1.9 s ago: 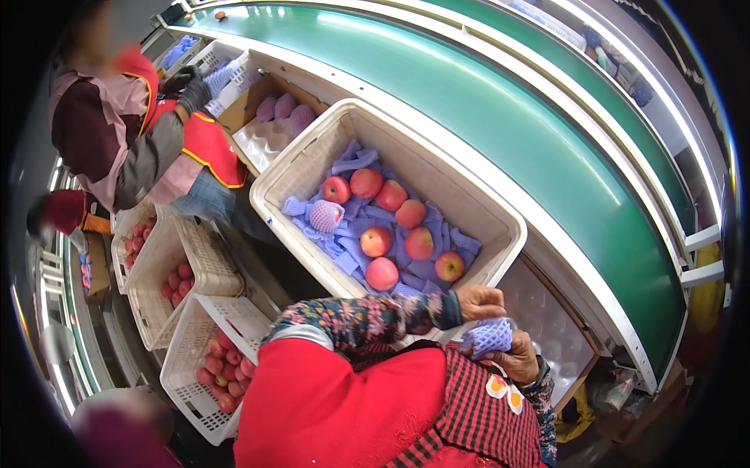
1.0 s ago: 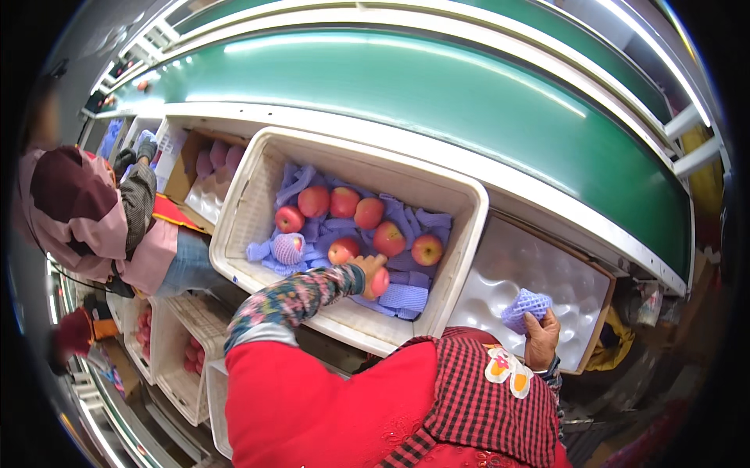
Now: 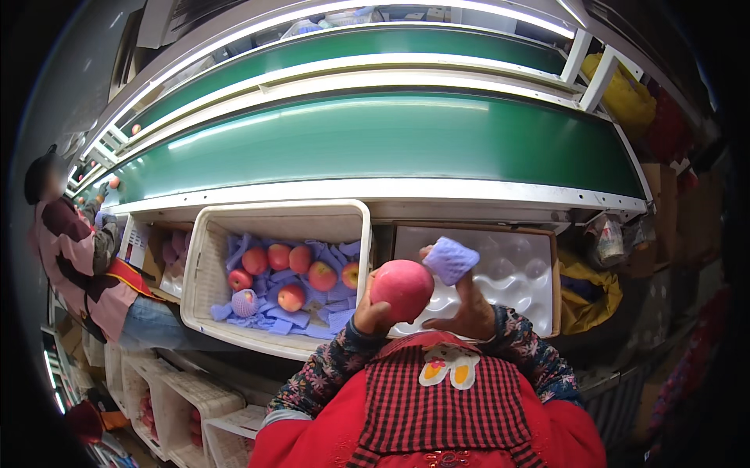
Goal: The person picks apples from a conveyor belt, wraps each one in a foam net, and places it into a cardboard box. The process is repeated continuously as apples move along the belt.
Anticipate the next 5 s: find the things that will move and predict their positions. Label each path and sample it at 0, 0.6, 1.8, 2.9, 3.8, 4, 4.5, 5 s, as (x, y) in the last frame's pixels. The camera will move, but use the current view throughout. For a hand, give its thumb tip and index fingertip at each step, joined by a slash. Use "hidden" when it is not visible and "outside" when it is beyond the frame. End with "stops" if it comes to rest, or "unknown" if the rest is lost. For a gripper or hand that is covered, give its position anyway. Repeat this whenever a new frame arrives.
red apple: (401, 290) (416, 293) (431, 298) (436, 315) (469, 273) (468, 264) (449, 267) (442, 285)
purple foam net: (451, 260) (463, 252) (435, 256) (436, 275) (452, 254) (458, 250) (448, 248) (429, 275)
left hand: (387, 308)/(397, 266) (374, 281)/(425, 276) (395, 269)/(441, 284) (427, 310)/(427, 253) (445, 265)/(438, 260) (448, 265)/(444, 257) (431, 265)/(435, 250) (437, 284)/(420, 268)
right hand: (427, 310)/(438, 255) (446, 291)/(457, 254) (439, 329)/(434, 258) (456, 351)/(437, 271) (464, 292)/(471, 246) (449, 281)/(474, 243) (457, 289)/(479, 245) (446, 318)/(448, 258)

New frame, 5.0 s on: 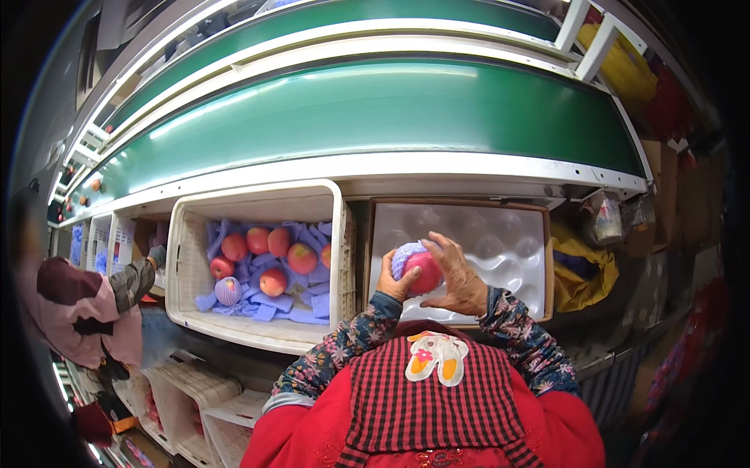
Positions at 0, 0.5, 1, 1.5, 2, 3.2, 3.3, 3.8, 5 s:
red apple: (420, 271) (422, 239) (421, 226) (415, 221) stops
purple foam net: (407, 260) (410, 239) (410, 228) (401, 222) stops
purple foam net: (325, 303) (325, 303) (325, 303) (325, 303) (321, 270) (342, 294) (342, 297) (340, 297) (331, 266)
left hand: (417, 268)/(401, 249) (406, 275)/(384, 250) (258, 299)/(255, 284) (308, 295)/(312, 288) (326, 275)/(324, 263) (344, 279)/(338, 260) (343, 280)/(334, 262) (343, 289)/(331, 273) (326, 253)/(326, 249)
right hand: (426, 305)/(426, 243) (433, 258)/(413, 226) (435, 242)/(415, 218) (437, 261)/(422, 228) (393, 280)/(387, 258) (371, 276)/(345, 264) (367, 299)/(342, 274) (354, 303)/(344, 282) (344, 266)/(354, 251)

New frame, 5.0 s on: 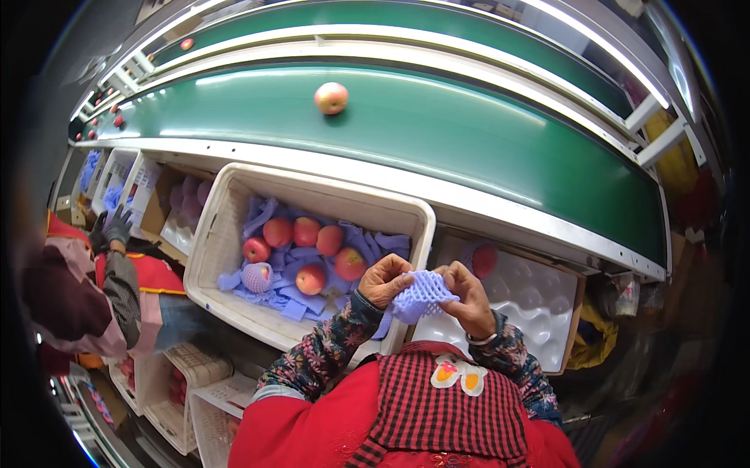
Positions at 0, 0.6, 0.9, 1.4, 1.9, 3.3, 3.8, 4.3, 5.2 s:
red apple: (278, 232) (278, 232) (278, 232) (283, 234) (294, 244) (484, 356) (496, 313) (478, 307) (464, 333)
purple foam net: (422, 296) (410, 284) (483, 112) (464, 113) (370, 269) (469, 331) (488, 301) (469, 293) (460, 318)
red-yellow apple: (332, 98) (332, 98) (332, 98) (442, 132) (375, 305) (331, 306) stops
left hand: (409, 277)/(408, 273) (415, 261)/(416, 250) (280, 228)/(270, 223) (286, 251)/(281, 220) (277, 240)/(292, 224) (453, 322)/(461, 310) (478, 307)/(474, 297) (475, 326)/(453, 274) (473, 343)/(457, 292)
right hand: (439, 300)/(450, 287) (418, 281)/(405, 278) (452, 145)/(475, 100) (457, 142)/(464, 111) (373, 315)/(363, 275) (516, 378)/(482, 316) (474, 329)/(508, 290) (492, 329)/(496, 299) (468, 351)/(463, 326)

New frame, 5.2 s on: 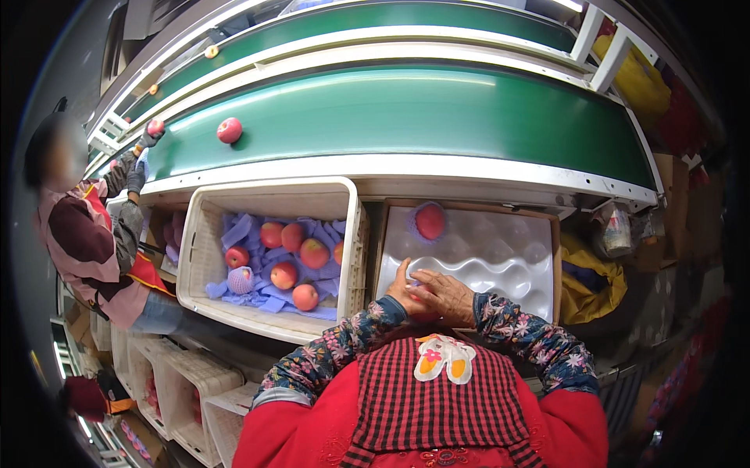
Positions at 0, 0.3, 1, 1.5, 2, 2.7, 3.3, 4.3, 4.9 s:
red apple: (422, 297) (419, 290) (407, 254) (407, 251) stops
purple foam net: (412, 282) (408, 283) (394, 256) (395, 256) (387, 242) stops
purple foam net: hidden hidden hidden hidden (355, 307) (352, 274) (378, 255) (441, 267) (591, 143)
left hand: (437, 306)/(414, 260) (431, 297)/(399, 261) (399, 276)/(390, 279) (345, 280)/(344, 268) (356, 288)/(355, 282) (345, 251)/(336, 242) (366, 248)/(365, 220) (431, 236)/(433, 227) (515, 176)/(502, 141)
right hand: (431, 315)/(410, 287) (435, 308)/(407, 292) (427, 262)/(393, 251) (424, 264)/(393, 248) (416, 280)/(403, 251) (348, 262)/(342, 234) (400, 252)/(384, 222) (452, 298)/(466, 270) (601, 146)/(601, 149)

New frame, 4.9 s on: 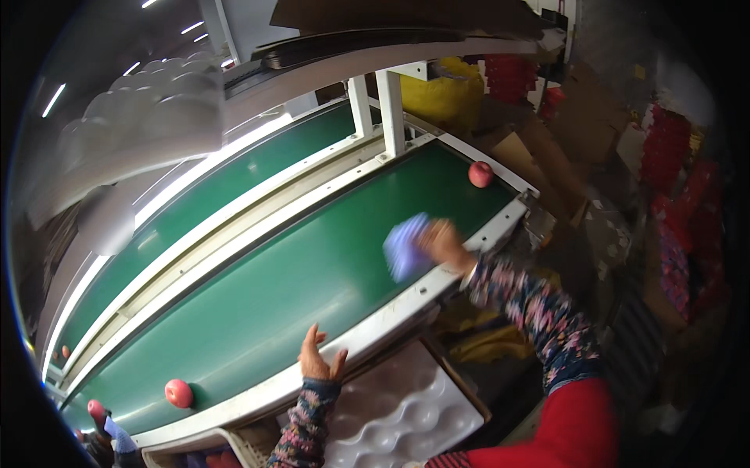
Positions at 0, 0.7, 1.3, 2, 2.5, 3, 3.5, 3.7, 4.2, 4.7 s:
red apple: (480, 174) (417, 248) (290, 376) outside stops
red apple: (178, 393) (178, 393) (271, 364) (269, 458) (287, 448) outside outside outside outside (296, 466)
purple foam net: (408, 247) (338, 306) (269, 361) (207, 461) outside outside outside outside outside outside
left hand: (347, 351)/(315, 327) (379, 357)/(343, 331) (195, 402)/(209, 385) outside outside outside outside/(229, 465) outside/(232, 463) outside outside

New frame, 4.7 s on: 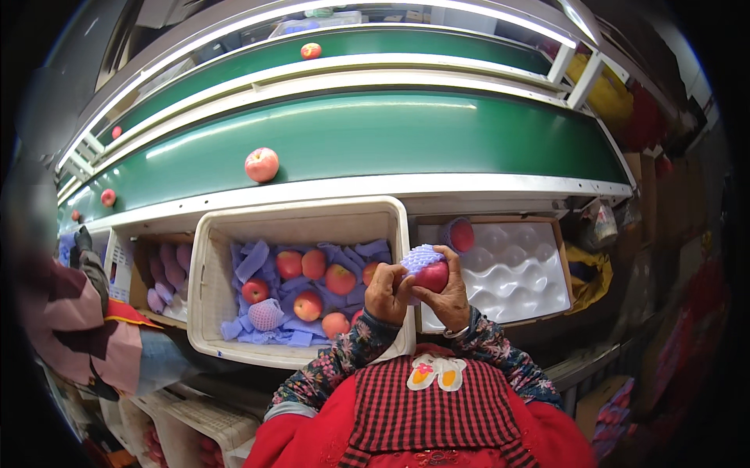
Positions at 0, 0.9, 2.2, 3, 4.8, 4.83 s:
red apple: (429, 273) (495, 241) (499, 233) stops
purple foam net: (421, 259) (486, 240) (489, 228) stops
red apple: (261, 165) (261, 165) (261, 165) (439, 166) (450, 170) (450, 170)
purple foam net: hidden hidden hidden (351, 272) (481, 274) (476, 272)
left hand: (411, 277)/(405, 271) (410, 280)/(400, 262) (322, 253)/(319, 249) (335, 264)/(339, 254) (462, 262)/(465, 252) (460, 259)/(463, 250)
right hand: (415, 289)/(436, 249) (487, 247)/(500, 226) (514, 216)/(530, 192) (424, 196)/(444, 155) (490, 280)/(504, 263) (497, 285)/(504, 262)

